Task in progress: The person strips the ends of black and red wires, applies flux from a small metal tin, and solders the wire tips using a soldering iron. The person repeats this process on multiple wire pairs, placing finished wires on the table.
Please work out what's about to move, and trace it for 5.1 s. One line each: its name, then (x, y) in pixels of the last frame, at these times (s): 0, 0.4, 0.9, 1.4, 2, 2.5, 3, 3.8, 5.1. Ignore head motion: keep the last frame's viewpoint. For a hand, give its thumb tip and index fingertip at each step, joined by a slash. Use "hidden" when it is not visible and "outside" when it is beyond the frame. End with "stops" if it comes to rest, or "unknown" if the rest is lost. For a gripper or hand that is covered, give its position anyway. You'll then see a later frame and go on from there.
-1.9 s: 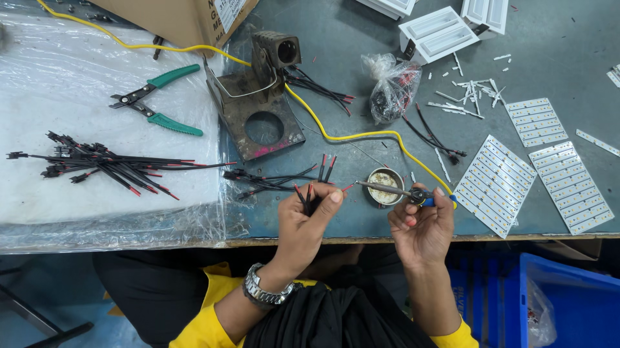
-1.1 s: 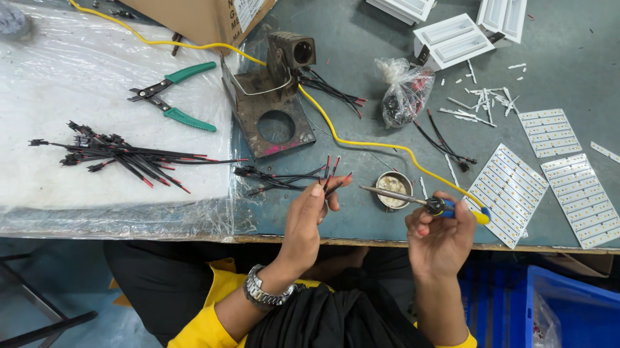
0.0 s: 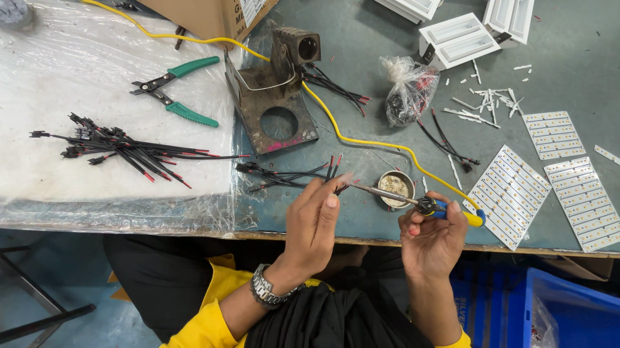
yellow and blue soldering iron: (430, 207) (429, 206) (433, 207) (434, 208) (434, 208) (445, 206) (448, 206) (430, 208) (437, 203)
bunch of black and red wires: (329, 184) (331, 183) (329, 181) (326, 179) (326, 180) (331, 183) (336, 196) (339, 206) (340, 204)
left hand: (333, 195)/(347, 173) (334, 195)/(348, 174) (331, 191)/(343, 171) (334, 191)/(340, 166) (339, 195)/(338, 165) (333, 190)/(347, 177) (329, 195)/(342, 219) (331, 194)/(333, 231) (332, 194)/(333, 231)
right hand: (459, 205)/(431, 196) (457, 204)/(430, 196) (463, 207)/(434, 197) (464, 210)/(438, 198) (465, 210)/(438, 198) (476, 209)/(449, 194) (479, 209)/(453, 195) (457, 205)/(431, 197) (462, 201)/(437, 193)

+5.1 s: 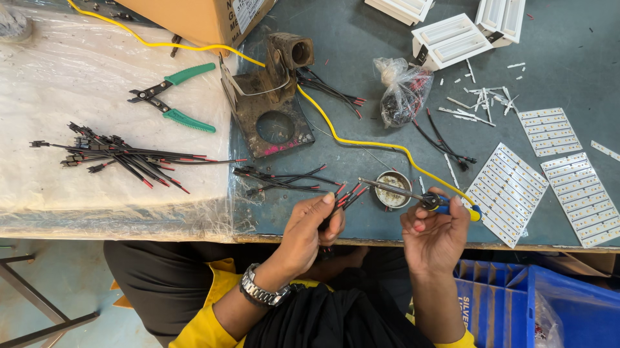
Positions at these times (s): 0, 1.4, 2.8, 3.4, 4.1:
bunch of black and red wires: (336, 205) (336, 198) (327, 192) (328, 190) (325, 198)
left hand: (329, 196)/(331, 232) (337, 203)/(339, 219) (335, 198)/(327, 207) (335, 197)/(326, 206) (321, 201)/(324, 221)
right hand: (458, 199)/(433, 191) (453, 205)/(426, 197) (460, 213)/(436, 200) (458, 214)/(435, 200) (466, 208)/(440, 198)

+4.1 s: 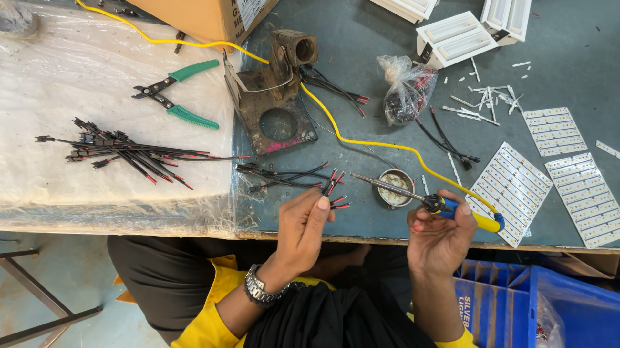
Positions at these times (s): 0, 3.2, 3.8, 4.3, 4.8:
yellow and blue soldering iron: (438, 205) hidden (524, 149) (502, 151) (445, 106)
bunch of black and red wires: (327, 195) (341, 154) (339, 116) (337, 82) (337, 82)
bunch of black and red wires: (279, 177) (279, 177) (279, 177) (279, 177) (304, 183)
left hand: (324, 198)/(326, 218) (331, 154)/(329, 147) unknown

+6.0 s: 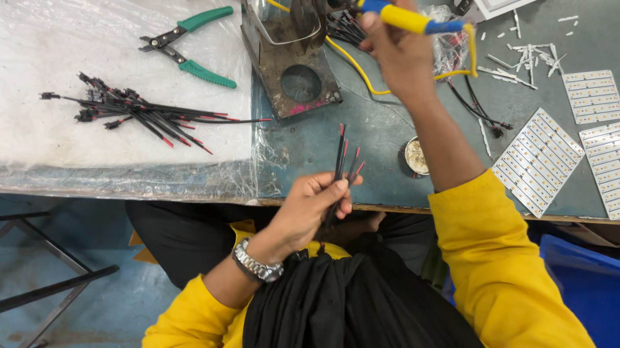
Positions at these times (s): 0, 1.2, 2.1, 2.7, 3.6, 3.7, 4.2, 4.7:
yellow and blue soldering iron: (376, 8) (352, 18) stops
bunch of black and red wires: (338, 182) (356, 201) (363, 206) (350, 195) (354, 207) (356, 207) (360, 213) (365, 214)
left hand: (344, 183)/(359, 182) (363, 201)/(375, 207) (364, 204)/(380, 211) (355, 191)/(370, 194) (358, 204)/(371, 209) (359, 205)/(372, 210) (362, 218)/(373, 226) (366, 219)/(377, 223)
right hand: (365, 19)/(376, 1) (386, 178)/(377, 170) (397, 174)/(393, 174) (383, 196)/(370, 174) (372, 184)/(359, 177) (373, 182)/(361, 175) (374, 192)/(376, 155) (376, 200)/(376, 168)

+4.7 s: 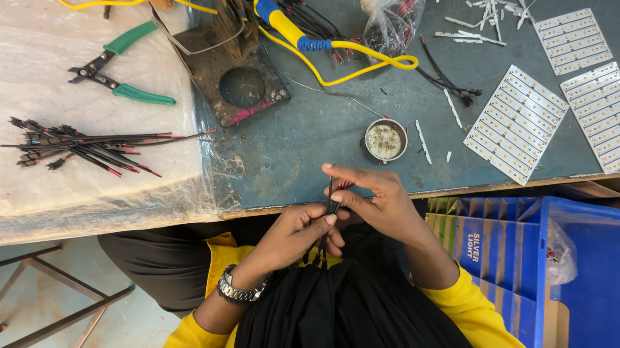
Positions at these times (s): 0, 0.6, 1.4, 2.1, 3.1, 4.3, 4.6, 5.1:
bunch of black and red wires: (330, 212) (326, 203) (330, 178) (338, 158) (338, 168) (319, 169) (311, 172) (260, 162)
left hand: (331, 217)/(346, 218) (331, 205)/(342, 211) (336, 179)/(342, 187) (339, 161)/(342, 161) (341, 173)/(351, 174) (322, 177)/(329, 179) (312, 175)/(319, 177) (259, 176)/(264, 171)
right hand: (335, 197)/(328, 164) (340, 189)/(344, 146) (343, 168)/(330, 164) (353, 154)/(341, 144) (360, 169)/(351, 148) outside (458, 334)/(441, 329) outside

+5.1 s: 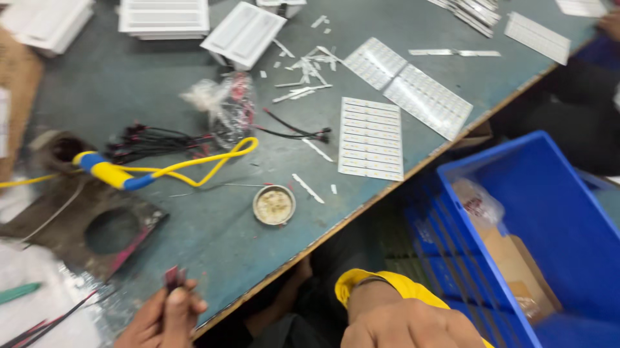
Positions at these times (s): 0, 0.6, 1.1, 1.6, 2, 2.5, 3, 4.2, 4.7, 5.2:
bunch of black and red wires: (173, 284) (175, 300) (233, 286) (239, 297) (243, 301) (240, 297) (239, 295) (238, 296) (238, 295) (220, 310)
small round metal flux tin: (274, 205) (274, 205) (274, 205) (269, 226) (261, 256) (260, 267) (262, 268) (264, 266) (265, 264) (268, 257)
left hand: (177, 300)/(183, 290) (177, 299)/(182, 287) (234, 288)/(241, 288) (241, 294)/(246, 305) (242, 301)/(251, 327) (236, 300)/(245, 322) (234, 296)/(244, 318) (235, 298)/(243, 320) (235, 297)/(240, 316) (229, 296)/(218, 332)
right hand: outside (420, 248)/(421, 253) (279, 237)/(285, 175) (274, 249)/(281, 197) (270, 268)/(278, 244) (268, 271)/(281, 268) (270, 270)/(286, 270) (272, 268)/(287, 267) (271, 270)/(290, 262) (274, 268)/(296, 247)

